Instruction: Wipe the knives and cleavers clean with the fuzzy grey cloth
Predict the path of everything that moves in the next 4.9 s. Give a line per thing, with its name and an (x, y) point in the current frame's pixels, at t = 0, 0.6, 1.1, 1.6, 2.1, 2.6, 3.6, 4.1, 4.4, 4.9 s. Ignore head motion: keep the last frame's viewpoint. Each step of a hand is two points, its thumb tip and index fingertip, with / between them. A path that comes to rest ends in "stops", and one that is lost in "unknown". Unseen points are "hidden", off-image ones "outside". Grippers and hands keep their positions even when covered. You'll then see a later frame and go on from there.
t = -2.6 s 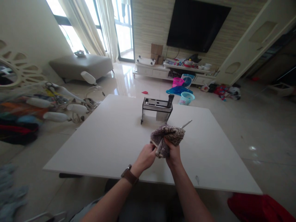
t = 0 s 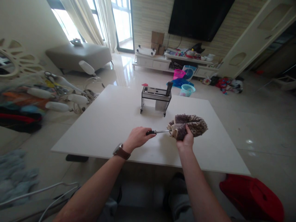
fuzzy grey cloth: (188, 126) (192, 125) (167, 125) (173, 126) (191, 124) (174, 125) (165, 127) stops
black-handled honing steel rod: (163, 131) (162, 124) (171, 123) (171, 128) (162, 130) (163, 119) (168, 125) (165, 129) stops
left hand: (154, 134)/(151, 136) (154, 129)/(149, 134) (156, 134)/(155, 139) (159, 137)/(157, 136) (149, 132)/(147, 135) (151, 126)/(151, 134) (156, 137)/(155, 138) (152, 139)/(154, 136) (150, 138)/(152, 135) (152, 137)/(155, 134)
right hand: (185, 125)/(186, 124) (189, 122)/(187, 120) (166, 127)/(168, 123) (172, 125)/(173, 123) (188, 122)/(188, 121) (173, 124)/(173, 121) (161, 127)/(165, 124) stops

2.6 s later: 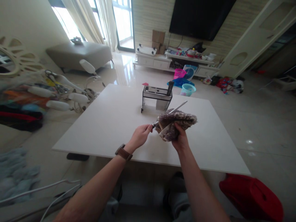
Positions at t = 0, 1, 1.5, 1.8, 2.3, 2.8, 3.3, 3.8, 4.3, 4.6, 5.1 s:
fuzzy grey cloth: (175, 124) (166, 126) (166, 128) (164, 127) (166, 127) (173, 126) (195, 124) (177, 123) (166, 126) (166, 126) (170, 126)
black-handled honing steel rod: (164, 118) (168, 125) (166, 128) (165, 128) (167, 128) (168, 129) (165, 129) (163, 119) (169, 125) (169, 125) (168, 128)
left hand: (152, 125)/(151, 133) (157, 136)/(156, 137) (153, 138)/(155, 135) (151, 137)/(153, 135) (153, 136)/(156, 134) (159, 137)/(160, 133) (155, 134)/(154, 132) (155, 129)/(154, 129) (155, 135)/(157, 139) (156, 135)/(157, 139) (159, 137)/(158, 136)
right hand: (174, 123)/(174, 120) (162, 127)/(166, 123) (162, 127)/(165, 125) (161, 127)/(163, 125) (163, 126)/(165, 125) (170, 125)/(171, 124) (193, 122)/(192, 120) (176, 124)/(177, 120) (163, 127)/(167, 122) (163, 127)/(167, 123) (168, 125)/(171, 123)

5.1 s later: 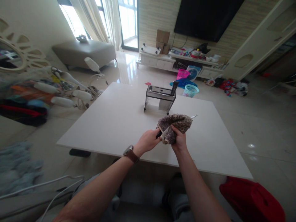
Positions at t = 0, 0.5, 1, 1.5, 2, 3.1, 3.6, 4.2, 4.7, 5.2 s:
fuzzy grey cloth: (173, 126) (191, 124) (193, 125) (178, 124) (170, 126) (187, 126) (185, 124) (170, 126) (171, 127) (185, 126)
black-handled honing steel rod: (171, 128) (171, 132) (168, 130) (171, 124) (172, 124) (163, 129) (165, 126) (170, 124) (168, 127) (164, 129)
left hand: (162, 136)/(161, 136) (162, 138)/(160, 136) (159, 133)/(156, 133) (161, 130)/(160, 135) (159, 133)/(158, 137) (154, 132)/(152, 132) (157, 128)/(154, 135) (160, 131)/(160, 136) (160, 131)/(159, 137) (157, 131)/(150, 138)
right hand: (171, 125)/(174, 124) (188, 123)/(187, 122) (191, 123)/(191, 123) (177, 123)/(177, 122) (167, 127)/(170, 124) (184, 125)/(185, 124) (183, 122)/(182, 120) (166, 126)/(170, 124) (169, 126)/(172, 125) (183, 124)/(184, 123)

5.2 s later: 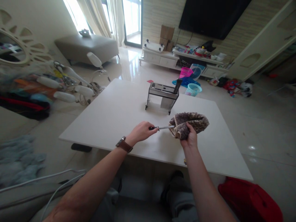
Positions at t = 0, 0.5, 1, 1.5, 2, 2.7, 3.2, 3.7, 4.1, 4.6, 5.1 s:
fuzzy grey cloth: (188, 125) (188, 123) (173, 124) (182, 124) (192, 125) (174, 123) (173, 124) (178, 124) (186, 125) (194, 125) (181, 123)
black-handled honing steel rod: (166, 127) (166, 124) (174, 124) (170, 129) (167, 129) (174, 124) (175, 124) (172, 128) (168, 130) (167, 129) (175, 125)
left hand: (159, 128)/(152, 135) (159, 129)/(157, 130) (162, 133)/(162, 133) (164, 133)/(163, 132) (156, 133)/(155, 133) (164, 131)/(163, 137) (164, 133)/(163, 138) (164, 135)/(163, 135) (158, 133)/(157, 132) (158, 130)/(156, 133) (164, 129)/(163, 136)
right hand: (186, 123)/(187, 122) (186, 121)/(186, 120) (170, 124)/(173, 122) (179, 122)/(180, 121) (190, 123)/(189, 122) (174, 124)/(175, 121) (171, 124)/(174, 122) (175, 122)/(177, 121) (183, 123)/(183, 122) (192, 123)/(192, 122) (178, 123)/(180, 121)

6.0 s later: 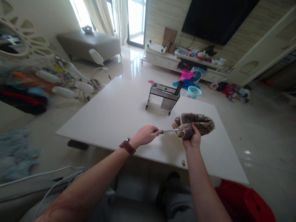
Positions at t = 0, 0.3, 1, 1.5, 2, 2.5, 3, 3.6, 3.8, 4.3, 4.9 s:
fuzzy grey cloth: (192, 125) (196, 125) (175, 124) (172, 126) (178, 125) (188, 124) (189, 124) (172, 126) (173, 127) (178, 126) (189, 126)
black-handled honing steel rod: (170, 131) (170, 131) (173, 125) (172, 126) (170, 129) (165, 129) (167, 128) (173, 126) (174, 127) (173, 128) (169, 131)
left hand: (161, 131)/(158, 137) (160, 131)/(157, 136) (164, 129)/(161, 137) (162, 131)/(162, 138) (164, 133)/(162, 137) (155, 133)/(154, 133) (158, 129)/(156, 134) (161, 131)/(161, 136) (163, 131)/(162, 137) (164, 132)/(163, 135) (160, 135)/(157, 136)
right hand: (191, 124)/(190, 122) (194, 124)/(193, 122) (173, 125)/(174, 122) (169, 126)/(172, 124) (176, 123)/(178, 122) (186, 123)/(186, 122) (187, 122)/(187, 121) (169, 126)/(172, 123) (170, 126)/(173, 125) (175, 124)/(176, 124) (186, 124)/(186, 123)

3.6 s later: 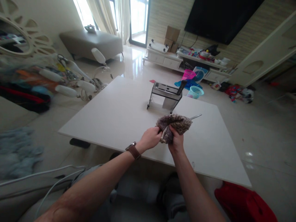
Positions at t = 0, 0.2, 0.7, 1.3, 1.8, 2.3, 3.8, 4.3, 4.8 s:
fuzzy grey cloth: (173, 126) (174, 127) (179, 127) (190, 126) (191, 126) (185, 126) stops
black-handled honing steel rod: (174, 126) (175, 127) (174, 128) (169, 131) (166, 130) (169, 131) stops
left hand: (162, 131)/(162, 136) (164, 131)/(163, 137) (165, 132)/(163, 135) (160, 135)/(158, 136) (156, 133)/(154, 134) (159, 135)/(159, 135) stops
right hand: (170, 126)/(173, 124) (171, 126)/(174, 125) (176, 125)/(177, 124) (188, 124)/(188, 124) (189, 125)/(188, 123) (184, 124)/(183, 124) stops

